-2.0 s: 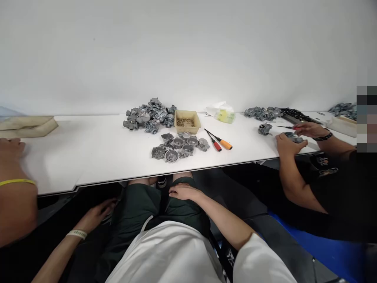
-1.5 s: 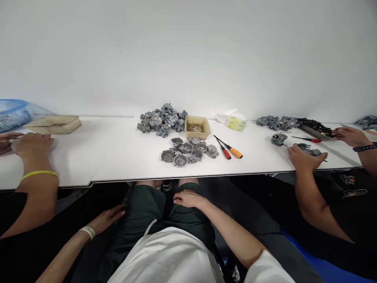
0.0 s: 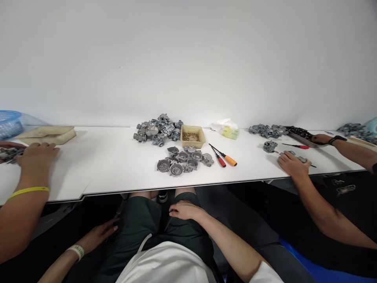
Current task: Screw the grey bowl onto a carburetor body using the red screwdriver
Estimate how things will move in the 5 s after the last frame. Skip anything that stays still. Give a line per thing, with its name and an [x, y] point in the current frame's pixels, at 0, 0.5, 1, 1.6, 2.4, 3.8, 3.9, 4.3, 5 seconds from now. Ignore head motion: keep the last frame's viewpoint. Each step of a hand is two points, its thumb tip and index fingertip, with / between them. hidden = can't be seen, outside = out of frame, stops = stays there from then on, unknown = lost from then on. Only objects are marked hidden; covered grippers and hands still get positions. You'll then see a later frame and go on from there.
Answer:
grey metal carburetor body: hidden hidden [116, 146] [116, 146] [121, 148] [135, 167] [133, 167] [135, 168] [136, 172]
grey metal bowl: [164, 165] [164, 165] [164, 165] [164, 165] [164, 165] [164, 165] [164, 165] [164, 165] [159, 158]
right hand: [170, 215]/[170, 212] [170, 215]/[170, 212] [170, 216]/[170, 212] [171, 215]/[168, 216] [176, 206]/[170, 205] [180, 149]/[178, 148] [176, 152]/[171, 149] [173, 156]/[168, 150] [159, 165]/[155, 158]

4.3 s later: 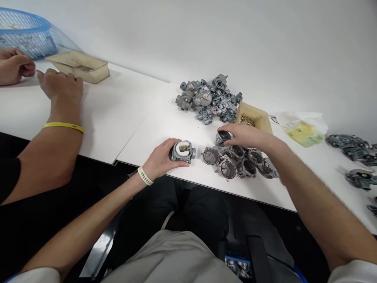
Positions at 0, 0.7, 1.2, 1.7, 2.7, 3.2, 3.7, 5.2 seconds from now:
grey metal carburetor body: [183, 152] [182, 157] [180, 165] [184, 190] [176, 211] [176, 224] [177, 236] [191, 185]
grey metal bowl: [211, 156] [212, 145] [213, 171] [216, 195] [208, 235] [197, 225] [194, 235] [179, 182]
left hand: [191, 164]/[184, 144] [190, 170]/[186, 146] [196, 178]/[187, 151] [200, 192]/[192, 166] [203, 211]/[196, 180] [201, 220]/[199, 192] [209, 241]/[191, 194] [179, 179]/[174, 160]
right hand: [224, 144]/[217, 131] [210, 155]/[205, 142] [211, 184]/[226, 150] [200, 208]/[251, 211] unknown

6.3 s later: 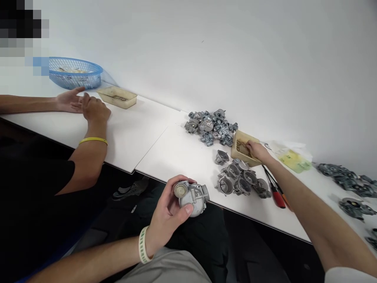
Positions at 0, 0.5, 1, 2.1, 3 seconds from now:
grey metal carburetor body: [197, 196] [199, 199] [200, 203] [192, 211] [195, 200]
grey metal bowl: [191, 198] [193, 201] [196, 208] [197, 225] [190, 199]
small brass screw: hidden [251, 139] [211, 203] [207, 215] hidden
left hand: [190, 204]/[187, 181] [194, 204]/[191, 183] [199, 223]/[190, 188] [205, 251]/[196, 211] [189, 200]/[183, 180]

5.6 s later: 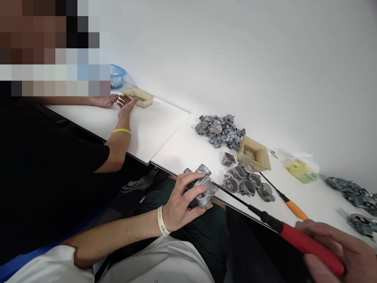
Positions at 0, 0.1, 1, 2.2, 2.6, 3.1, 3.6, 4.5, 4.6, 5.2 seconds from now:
grey metal carburetor body: [198, 182] [198, 181] [194, 177] [201, 181] [202, 182] [200, 180] [203, 182] [203, 170] [200, 168] [196, 167]
grey metal bowl: [206, 196] [205, 194] [203, 194] [208, 198] [208, 200] [207, 197] [208, 198] [200, 174] [198, 165] [193, 164]
red-handled screwdriver: hidden hidden [270, 226] [264, 223] [269, 230] [263, 227] [261, 225] [336, 190] [344, 186] [269, 178]
left hand: [208, 205]/[208, 188] [207, 202]/[207, 187] [203, 193]/[205, 192] [206, 197]/[212, 192] [205, 198]/[212, 193] [204, 195]/[211, 192] [204, 197]/[214, 194] [203, 180]/[201, 164] [198, 171]/[194, 157] [184, 159]/[189, 155]

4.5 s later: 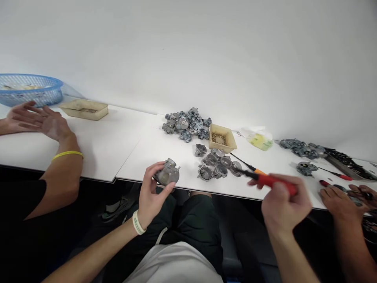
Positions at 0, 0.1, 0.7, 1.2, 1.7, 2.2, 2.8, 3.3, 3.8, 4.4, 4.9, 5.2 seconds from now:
grey metal carburetor body: [168, 171] [166, 169] [165, 170] [162, 169] [157, 157] [131, 171] [142, 164] [150, 164] [166, 167] stops
grey metal bowl: [166, 176] [164, 168] [161, 168] [159, 170] [155, 160] [138, 182] [147, 173] [155, 160] [170, 160] stops
red-handled screwdriver: [272, 153] [276, 147] [238, 157] [240, 161] [223, 161] [185, 204] [181, 195] [179, 176] [187, 168] [184, 170] [183, 164] [186, 162]
small brass screw: hidden hidden hidden hidden hidden [162, 196] [161, 188] [162, 174] [168, 172] [173, 170] [174, 168] [175, 167]
left hand: [172, 181]/[164, 166] [165, 173]/[158, 160] [150, 165]/[155, 160] [149, 171]/[151, 162] [148, 168]/[141, 152] [136, 196]/[112, 173] [144, 184]/[126, 165] [146, 167]/[143, 152] [161, 159]/[161, 153] stops

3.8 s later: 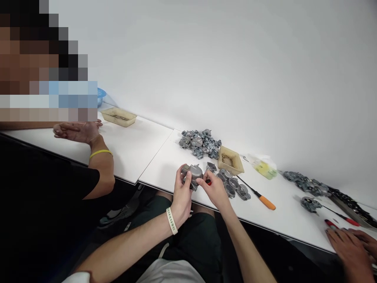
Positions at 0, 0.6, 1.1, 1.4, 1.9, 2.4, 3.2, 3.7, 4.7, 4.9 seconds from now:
red-handled screwdriver: [208, 182] [230, 179] [224, 175] [226, 174] [226, 173] [225, 174] [226, 175] [226, 175] [221, 174] [221, 173]
right hand: [197, 180]/[205, 186] [274, 158]/[265, 186] [257, 152]/[253, 178] [260, 152]/[255, 177] [262, 153]/[255, 178] [263, 155]/[257, 181] [264, 156]/[257, 181] [258, 156]/[252, 180] [252, 152]/[248, 178] [250, 152]/[248, 177]

